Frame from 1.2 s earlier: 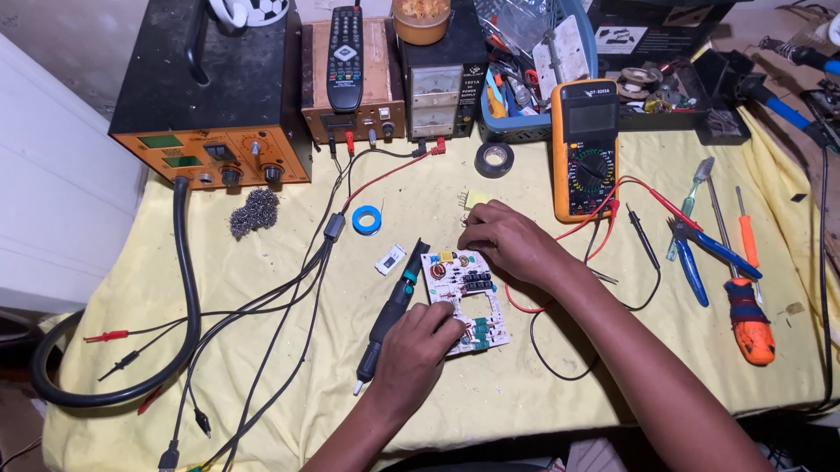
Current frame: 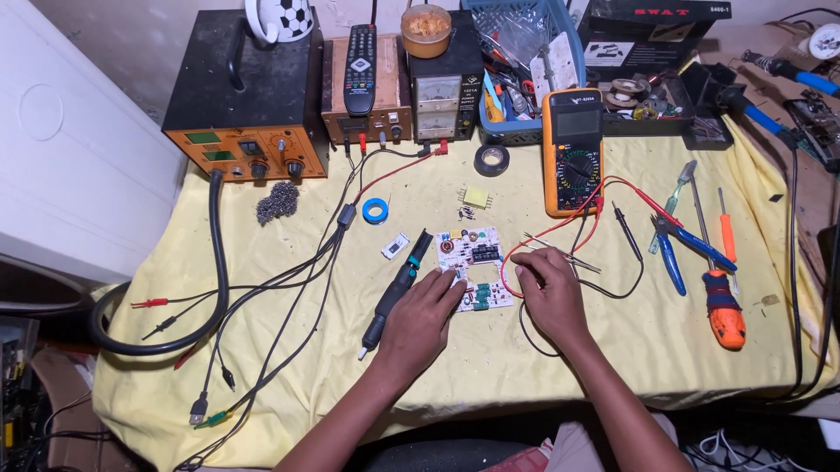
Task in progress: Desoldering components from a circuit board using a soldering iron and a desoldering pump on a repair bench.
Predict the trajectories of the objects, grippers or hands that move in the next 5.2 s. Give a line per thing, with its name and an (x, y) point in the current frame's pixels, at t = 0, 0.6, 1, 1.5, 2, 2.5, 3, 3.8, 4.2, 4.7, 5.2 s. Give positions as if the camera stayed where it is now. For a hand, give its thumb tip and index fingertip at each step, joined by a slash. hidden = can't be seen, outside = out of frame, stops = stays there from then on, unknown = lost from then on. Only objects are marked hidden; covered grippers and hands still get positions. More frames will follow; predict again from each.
left hand: (449, 305)/(466, 285) (469, 310)/(462, 282) (469, 309)/(457, 292) (471, 304)/(461, 290) (391, 254)/(380, 240) (390, 253)/(381, 246) (390, 254)/(382, 246) (386, 252)/(381, 243) stops

